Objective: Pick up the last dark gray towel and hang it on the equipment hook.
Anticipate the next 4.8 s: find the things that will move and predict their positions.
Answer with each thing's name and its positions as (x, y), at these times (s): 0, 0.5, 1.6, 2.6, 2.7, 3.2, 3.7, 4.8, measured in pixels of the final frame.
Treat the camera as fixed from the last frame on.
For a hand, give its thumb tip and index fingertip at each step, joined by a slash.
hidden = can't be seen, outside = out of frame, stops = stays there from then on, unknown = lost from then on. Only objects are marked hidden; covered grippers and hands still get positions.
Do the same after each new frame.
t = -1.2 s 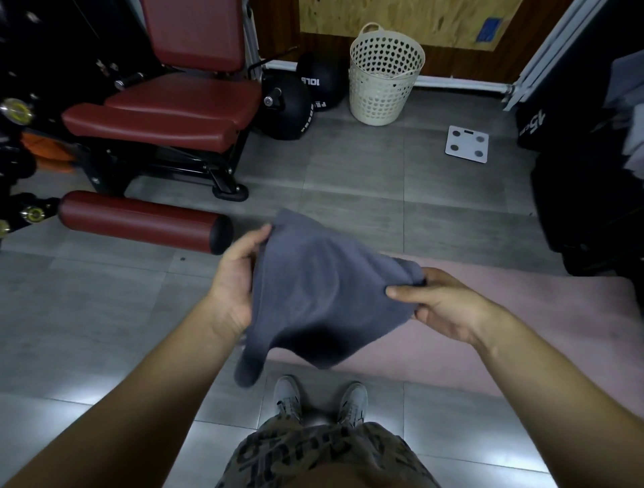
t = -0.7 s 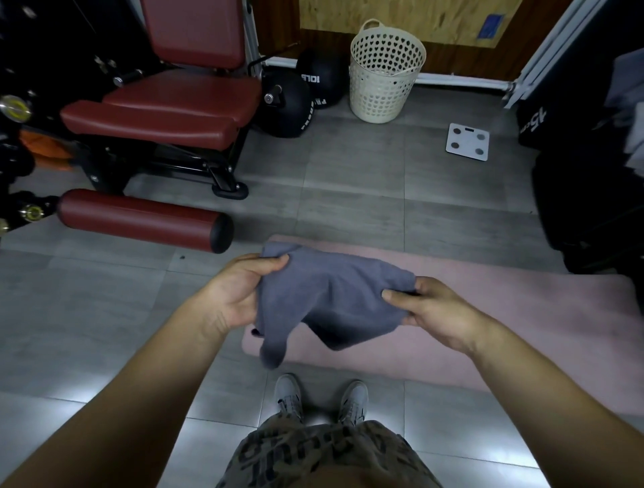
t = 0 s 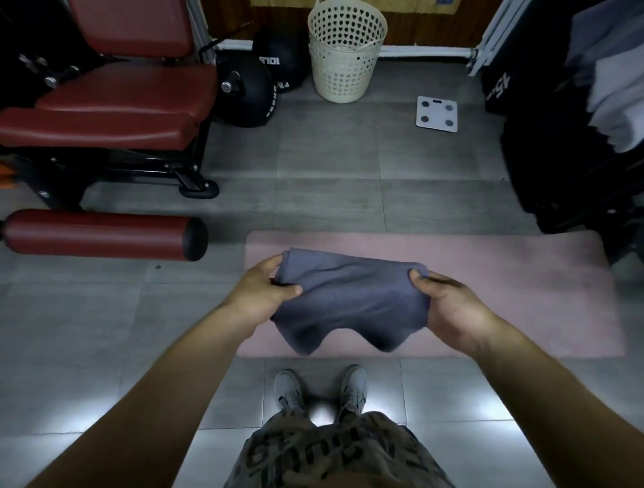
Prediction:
dark gray towel: (350, 295) (443, 250) outside outside outside outside outside outside
left hand: (308, 288)/(292, 256) (413, 250)/(409, 222) outside outside outside outside outside outside
right hand: (410, 273)/(398, 273) (486, 263)/(483, 237) outside outside outside outside outside outside

